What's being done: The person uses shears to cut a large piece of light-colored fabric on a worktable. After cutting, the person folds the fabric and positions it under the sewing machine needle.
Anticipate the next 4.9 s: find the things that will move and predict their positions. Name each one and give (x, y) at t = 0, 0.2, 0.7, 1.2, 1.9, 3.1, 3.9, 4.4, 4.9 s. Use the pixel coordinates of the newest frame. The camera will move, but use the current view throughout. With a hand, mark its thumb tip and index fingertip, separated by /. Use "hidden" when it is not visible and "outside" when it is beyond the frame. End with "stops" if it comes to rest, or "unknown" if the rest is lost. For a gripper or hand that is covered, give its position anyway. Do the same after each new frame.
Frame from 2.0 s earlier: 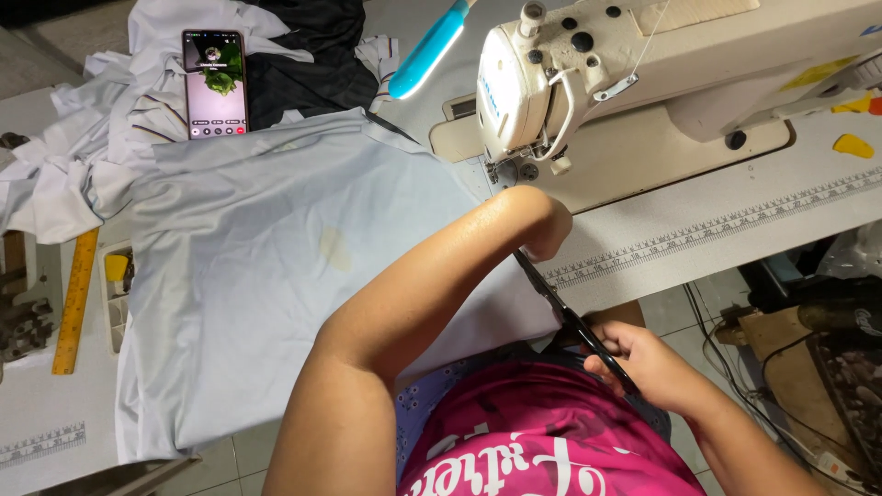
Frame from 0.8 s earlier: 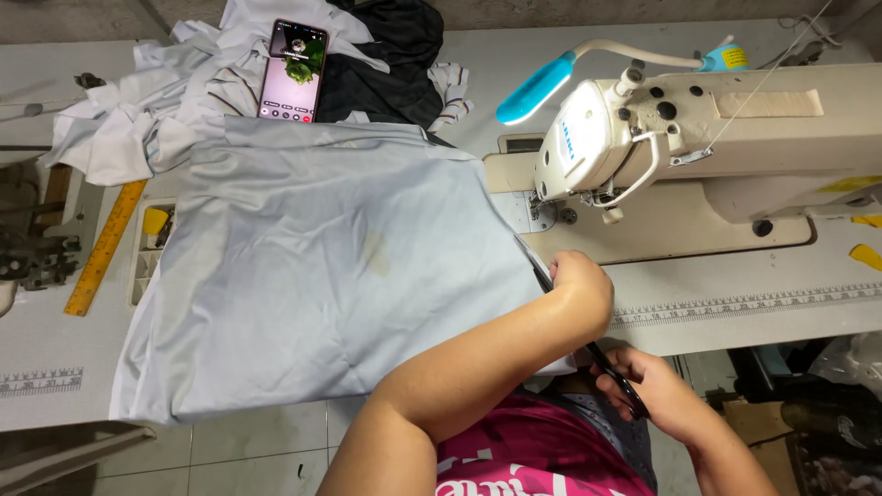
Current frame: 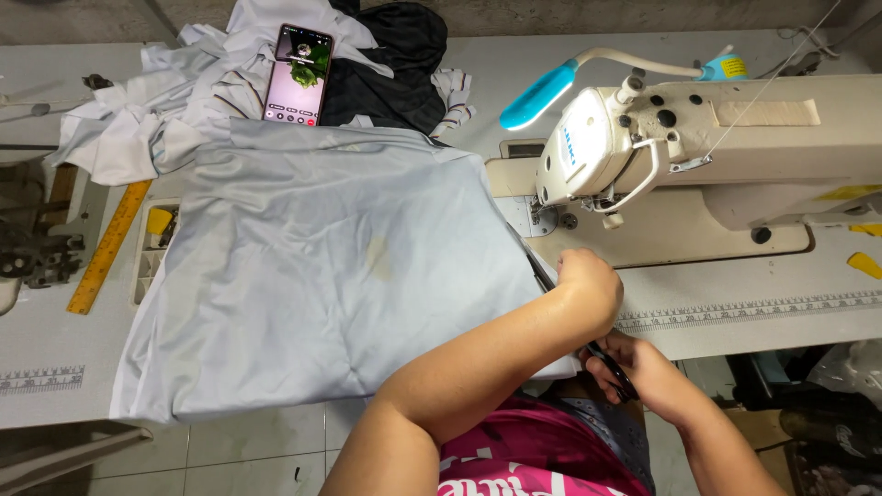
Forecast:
black shears: (593, 347) (590, 346) (549, 282) (547, 281) (541, 276) (540, 265) (529, 252) (524, 248) (523, 247)
thin pale fabric strip: hidden hidden (547, 264) (548, 259) (545, 248) (538, 229) (540, 229) (541, 229) (549, 233)
left hand: (597, 315)/(595, 305) (596, 313)/(595, 302) (599, 314)/(598, 304) (605, 310)/(604, 298) (614, 305)/(614, 291) (638, 293)/(629, 287) (559, 291)/(597, 288) (557, 296)/(581, 294) (641, 279)/(643, 273)
right hand: (587, 357)/(592, 370) (604, 358)/(600, 371) (591, 360)/(599, 370) (588, 348)/(600, 364) (575, 324)/(588, 344) (616, 334)/(627, 341) (654, 367)/(670, 367) (547, 300)/(571, 297) (547, 290)/(576, 281)

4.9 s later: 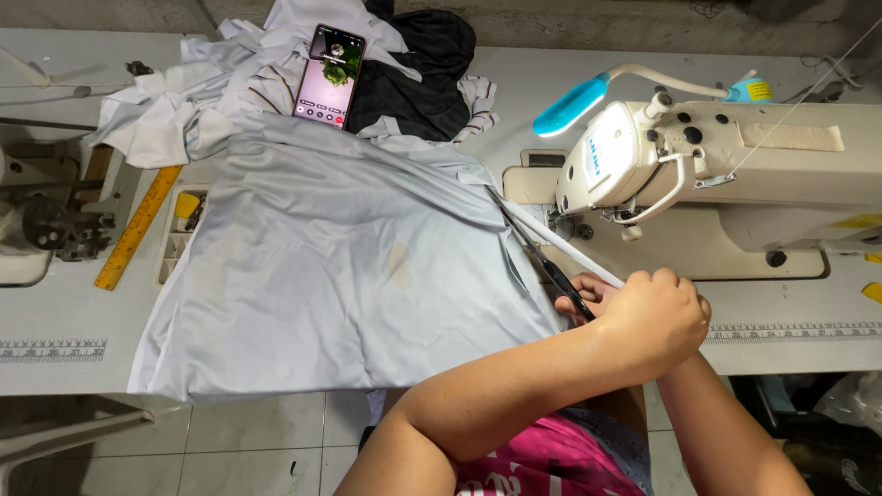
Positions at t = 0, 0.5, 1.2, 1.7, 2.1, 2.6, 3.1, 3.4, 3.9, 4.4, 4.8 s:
black shears: (543, 260) (541, 260) (527, 246) (553, 261) (717, 348) (750, 347) (755, 284) (748, 266) stops
large pale blue-grey fabric: (362, 263) (362, 264) (361, 264) (368, 271) (368, 271) (368, 271) (370, 272) (367, 275) (378, 280) (394, 276) (398, 275)
thin pale fabric strip: (568, 248) (569, 252) (570, 250) (631, 296) (431, 280) (420, 82) (412, 71) stops
left hand: (658, 300)/(661, 295) (679, 321)/(684, 313) (693, 329)/(691, 337) (670, 388)/(685, 391) (405, 231)/(402, 236) outside (462, 172)/(470, 160) (454, 172)/(468, 157) (447, 181)/(449, 163) (448, 151)/(448, 146) (447, 149)/(450, 149)
right hand: (564, 305)/(593, 298) (562, 298)/(573, 294) (535, 281)/(553, 286) (583, 319)/(600, 314) (744, 412)/(740, 394) (765, 409)/(769, 393) (769, 337)/(786, 319) (773, 316)/(784, 294) (539, 341)/(553, 321) (561, 323)/(563, 326) (556, 316)/(559, 318)

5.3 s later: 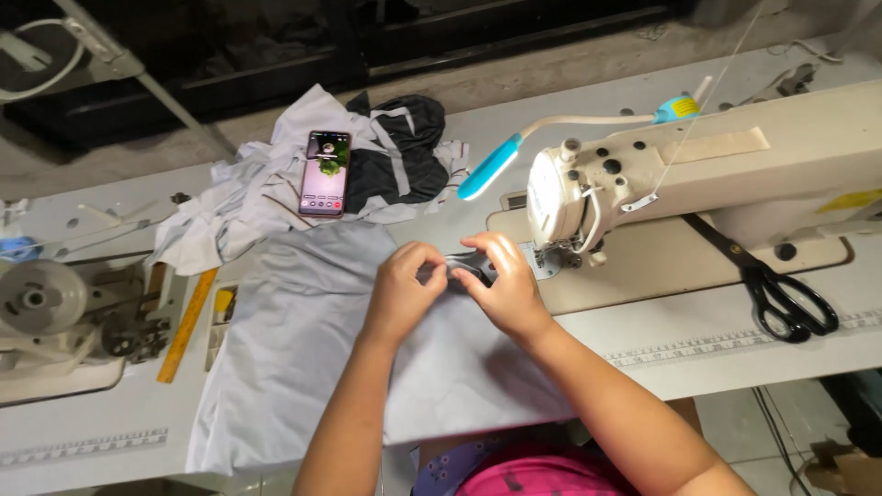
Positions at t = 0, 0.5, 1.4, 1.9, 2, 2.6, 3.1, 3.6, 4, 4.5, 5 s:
large pale blue-grey fabric: (386, 342) (356, 344) (357, 345) (359, 344) (358, 345) (358, 345) (358, 346) (358, 345) (358, 345) (359, 344) (387, 363)
left hand: (442, 265)/(440, 265) (434, 281)/(433, 276) (438, 289)/(439, 269) (441, 288)/(446, 270) (444, 290)/(446, 272) (441, 288)/(442, 267) (439, 291)/(445, 270) (439, 291)/(439, 286) (440, 292)/(440, 287) (440, 281)/(441, 281) (414, 273)/(417, 272)
right hand: (457, 270)/(464, 252) (449, 281)/(457, 273) (447, 288)/(448, 283) (448, 284)/(450, 279) (448, 283)/(450, 279) (446, 288)/(447, 281) (446, 287)/(447, 282) (449, 287)/(449, 283) (449, 284)/(450, 283) (449, 284)/(451, 280) (447, 309)/(443, 300)

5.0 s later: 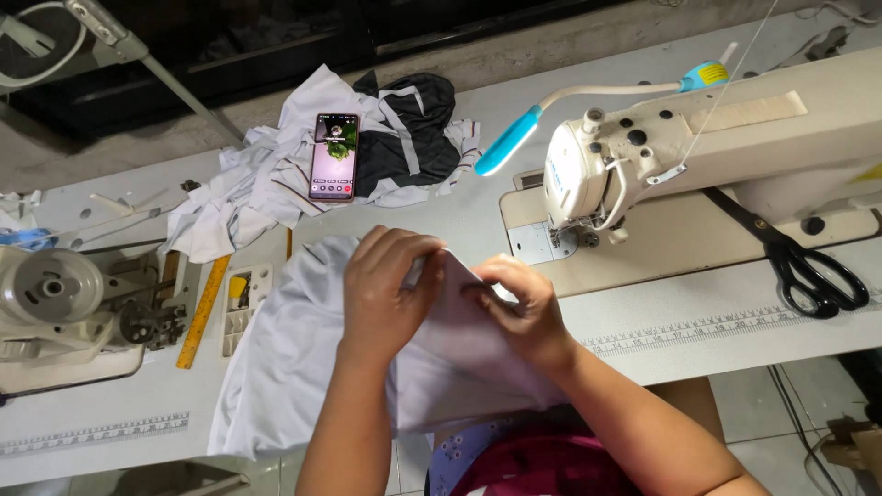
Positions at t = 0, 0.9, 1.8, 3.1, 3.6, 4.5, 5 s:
large pale blue-grey fabric: (409, 344) (445, 396) (431, 408) (429, 416) (427, 407) (151, 491) (432, 287)
left hand: (443, 249)/(446, 248) (406, 307)/(403, 301) (363, 317)/(353, 317) (339, 323)/(328, 323) (342, 320)/(327, 320) outside (509, 206)/(510, 207)
right hand: (473, 287)/(469, 278) (531, 340)/(518, 347) (533, 374)/(528, 368) (538, 392)/(540, 390) (536, 378)/(540, 369) (433, 456)/(366, 444) (558, 338)/(542, 312)

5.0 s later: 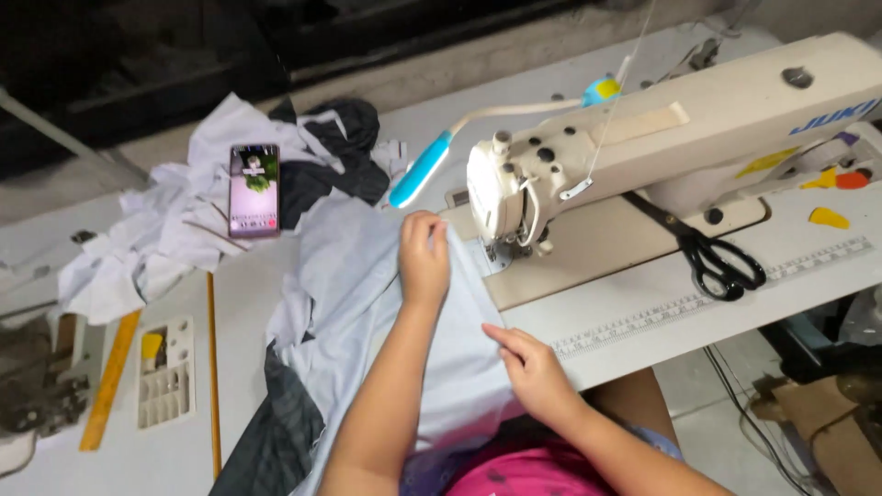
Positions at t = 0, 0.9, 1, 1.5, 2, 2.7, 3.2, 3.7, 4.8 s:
large pale blue-grey fabric: (369, 317) (388, 333) (386, 338) (382, 344) (394, 323) (399, 317) stops
left hand: (439, 225)/(441, 226) (470, 271)/(470, 248) (471, 273)/(470, 248) (471, 275)/(470, 247) (469, 280)/(473, 250) (478, 279)/(482, 246) (485, 274)/(480, 238) stops
right hand: (503, 351)/(484, 327) (517, 358)/(498, 333) (517, 361)/(498, 336) (517, 366)/(496, 343) (523, 367)/(504, 341) (536, 367)/(519, 338) (542, 363)/(527, 333) (540, 356)/(527, 321) (502, 272)/(494, 254)

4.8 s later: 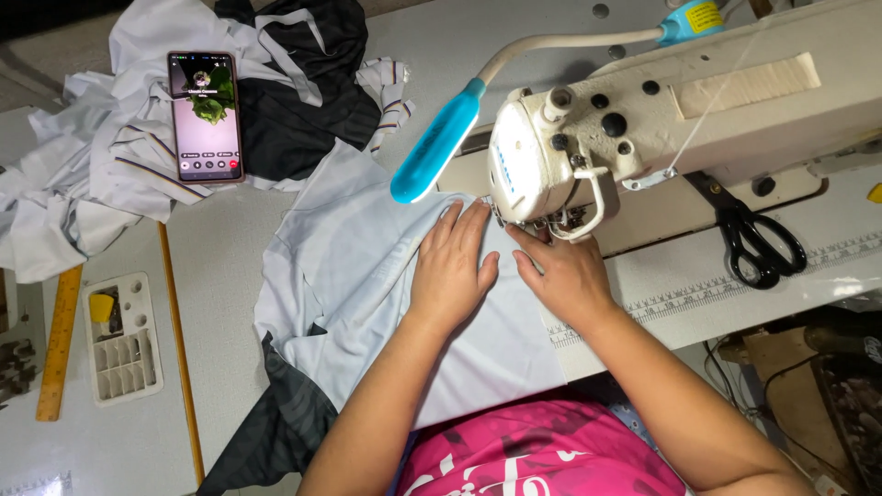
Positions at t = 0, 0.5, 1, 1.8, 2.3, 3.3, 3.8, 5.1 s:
large pale blue-grey fabric: (397, 303) (396, 305) (396, 322) (379, 339) (385, 359) (391, 348) (381, 316) (372, 313)
left hand: (494, 254)/(486, 207) (493, 263)/(489, 215) (498, 263)/(494, 225) (486, 291)/(469, 246) (479, 295)/(464, 247) (481, 289)/(468, 248) (475, 292)/(470, 230) (465, 284)/(460, 225)
right hand: (515, 254)/(507, 231) (572, 421)/(570, 412) (546, 416)/(555, 427) (552, 444)/(556, 441) (562, 461)/(551, 445) (558, 452)/(554, 449) (555, 435)/(545, 422) (554, 392)/(549, 400)

